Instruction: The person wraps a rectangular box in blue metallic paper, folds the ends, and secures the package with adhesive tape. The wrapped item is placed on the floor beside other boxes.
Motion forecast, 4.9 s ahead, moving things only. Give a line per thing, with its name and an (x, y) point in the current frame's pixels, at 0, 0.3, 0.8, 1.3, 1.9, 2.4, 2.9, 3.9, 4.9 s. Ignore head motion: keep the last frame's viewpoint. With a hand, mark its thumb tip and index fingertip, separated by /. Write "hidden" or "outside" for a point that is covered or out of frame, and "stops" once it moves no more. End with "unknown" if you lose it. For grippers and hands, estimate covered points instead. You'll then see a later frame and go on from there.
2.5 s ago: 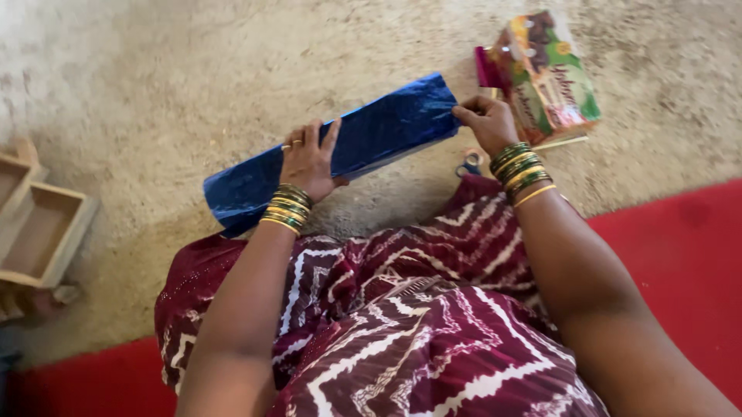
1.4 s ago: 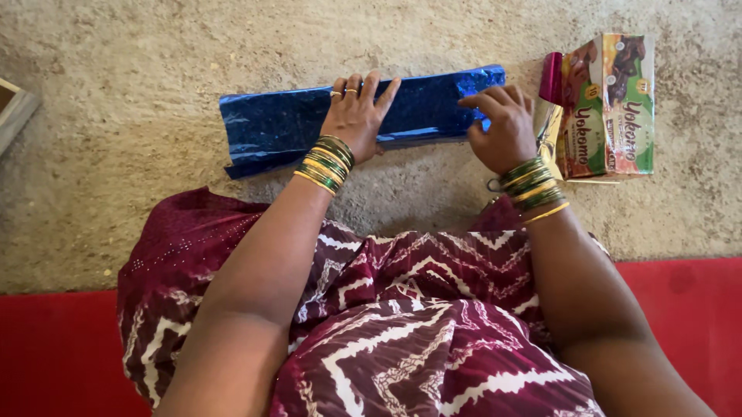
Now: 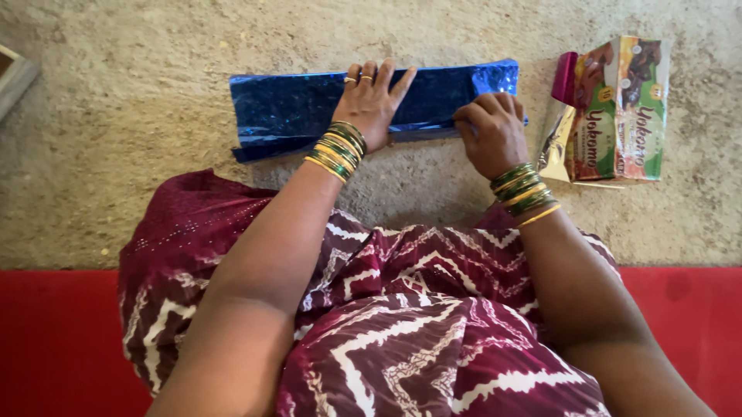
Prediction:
left hand: (390, 138)/(413, 65) (389, 137)/(413, 64) (393, 137)/(417, 64) (390, 143)/(413, 65) (390, 143)/(411, 66) (389, 144)/(409, 67) (382, 149)/(397, 74) (360, 131)/(356, 120) (387, 119)/(362, 67)
right hand: (459, 123)/(458, 120) (469, 119)/(467, 91) (490, 120)/(486, 112) (449, 128)/(449, 98) (443, 122)/(451, 73) (417, 129)/(430, 77) (413, 116)/(420, 71) (400, 109)/(406, 67) (405, 113)/(412, 69)

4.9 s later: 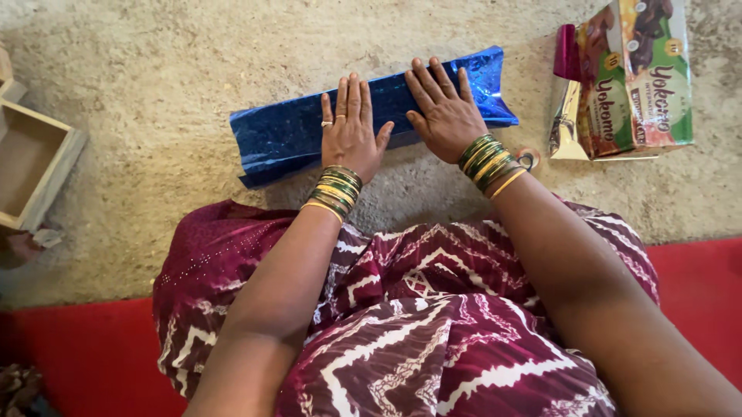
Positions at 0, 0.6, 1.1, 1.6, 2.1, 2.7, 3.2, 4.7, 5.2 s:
box wrapped in blue metallic paper: (371, 116) (375, 108) (371, 89) (307, 97) (322, 89) (368, 97) (373, 114) (362, 101) (366, 100)
small roll of adhesive tape: (527, 158) (527, 158) (527, 158) (527, 158) (527, 158) (527, 158) (527, 158) (542, 149) (524, 129)
left hand: (393, 123)/(361, 78) (394, 111)/(366, 67) (391, 86)/(360, 39) (321, 97)/(294, 48) (336, 87)/(305, 39) (394, 89)/(363, 40) (398, 110)/(368, 64) (388, 98)/(356, 51) (389, 99)/(358, 53)
right hand: (409, 115)/(410, 71) (511, 101)/(512, 66) (573, 278)/(603, 252) (543, 285)/(563, 264) (553, 273)/(570, 262) (581, 103)/(576, 95) (496, 35)/(495, 40) (524, 140)/(535, 118) (510, 134)/(508, 99)

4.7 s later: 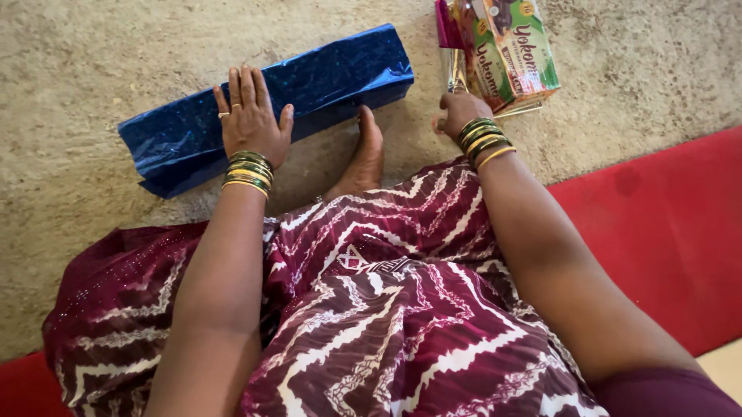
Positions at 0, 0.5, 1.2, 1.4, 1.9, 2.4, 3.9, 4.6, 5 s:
box wrapped in blue metallic paper: (268, 109) (271, 108) (276, 106) (276, 106) (270, 110) (275, 105) (284, 104) (286, 110) (280, 110)
small blue-handled scissors: (445, 141) (445, 141) (445, 141) (445, 141) (445, 141) (452, 142) (305, 95) stops
small roll of adhesive tape: (439, 125) (402, 102) (373, 134) (432, 110) hidden hidden hidden (356, 149) (344, 164)
left hand: (293, 102)/(251, 60) (296, 103)/(255, 63) (298, 100)/(256, 59) (300, 102)/(259, 61) (298, 102)/(257, 61) (305, 98)/(263, 55) (315, 101)/(279, 63) (315, 106)/(278, 64) (301, 103)/(266, 62)
right hand: (434, 125)/(439, 103) (413, 118)/(405, 86) (392, 131)/(378, 115) (442, 91)/(435, 89) (467, 151)/(489, 131) (470, 147)/(479, 132) (349, 95)/(351, 90) (392, 144)/(381, 127) (364, 162)/(359, 143)

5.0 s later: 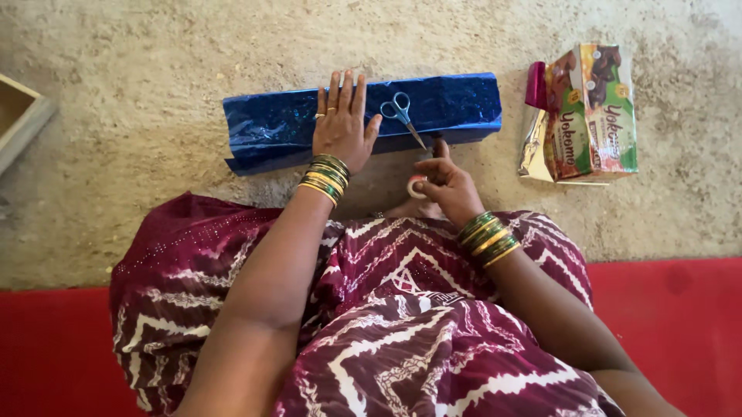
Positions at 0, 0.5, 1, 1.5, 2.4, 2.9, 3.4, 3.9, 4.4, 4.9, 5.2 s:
small roll of adhesive tape: (417, 186) (408, 182) (398, 196) (404, 195) (404, 201) (401, 205) (400, 204) (395, 195) (400, 193) stops
left hand: (379, 117)/(360, 72) (367, 108)/(359, 69) (391, 209)/(389, 196) (398, 204)/(397, 195) (398, 208)/(398, 198) (400, 212)/(395, 207) (395, 200)/(387, 197) (380, 191)/(380, 192) (385, 188)/(385, 191) (378, 185)/(380, 179) (379, 190)/(392, 178)
right hand: (419, 186)/(418, 167) (412, 187)/(410, 169) (408, 196)/(404, 184) (404, 199)/(400, 180) (403, 195)/(395, 180) (406, 197)/(395, 186) (399, 199)/(387, 188) (397, 213)/(387, 176) (405, 196)/(393, 182) (406, 192)/(392, 181) (407, 190)/(394, 178)

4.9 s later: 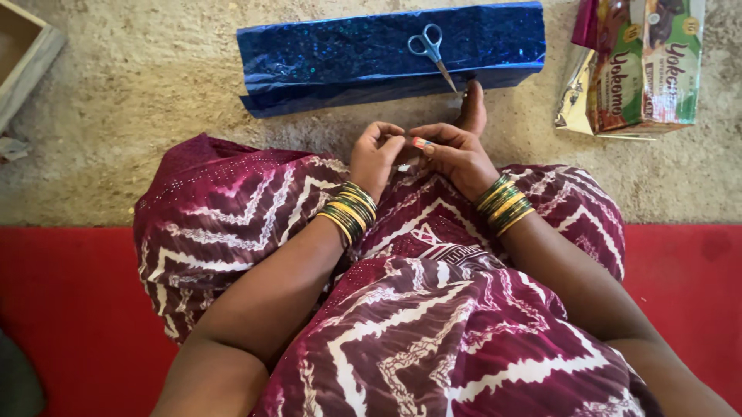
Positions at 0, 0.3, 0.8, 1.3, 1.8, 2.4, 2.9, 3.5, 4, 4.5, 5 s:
small roll of adhesive tape: (422, 145) (423, 142) (426, 140) (408, 130) (413, 153) (400, 140) (390, 130) (387, 125) (392, 122) (415, 117) (379, 88)
left hand: (400, 137)/(402, 131) (401, 142)/(415, 129) (411, 136)/(415, 136) (399, 122)/(391, 122) (411, 146)/(397, 141) (387, 124)/(381, 119) (388, 123)/(383, 119) (385, 119)/(379, 119) (392, 117)/(384, 109) (400, 110)/(401, 115) (361, 88)/(357, 96)
right hand: (430, 145)/(415, 133) (431, 142)/(418, 130) (434, 141)/(425, 117) (444, 117)/(426, 84) (413, 94)/(403, 70) (408, 100)/(394, 73) (508, 82)/(523, 46) (488, 81)/(487, 69) (429, 132)/(437, 87) (425, 127)/(424, 113) (391, 86)/(382, 73)

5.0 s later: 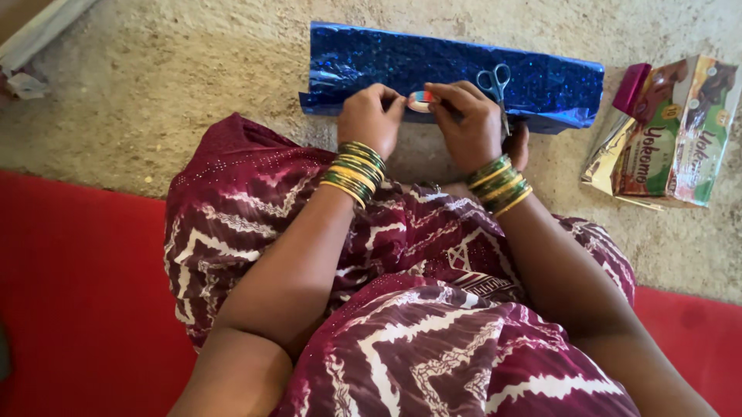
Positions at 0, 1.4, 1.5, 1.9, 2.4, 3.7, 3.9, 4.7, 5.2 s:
small roll of adhesive tape: (421, 102) (428, 88) (428, 89) (423, 90) (418, 91) (417, 86) (418, 92) (442, 94) (439, 97)
left hand: (402, 97)/(395, 103) (388, 88)/(378, 94) (388, 88)/(378, 94) (389, 89)/(378, 94) (386, 89)/(377, 94) (387, 136)/(391, 86) (380, 134)/(390, 87) (395, 137)/(395, 84) (398, 141)/(399, 86)
right hand: (434, 103)/(430, 88) (421, 98)/(400, 86) (422, 102)/(401, 90) (417, 101)/(400, 93) (417, 104)/(398, 95) (419, 96)/(401, 87) (429, 94)/(417, 78) (438, 105)/(421, 91) (440, 110)/(422, 93)

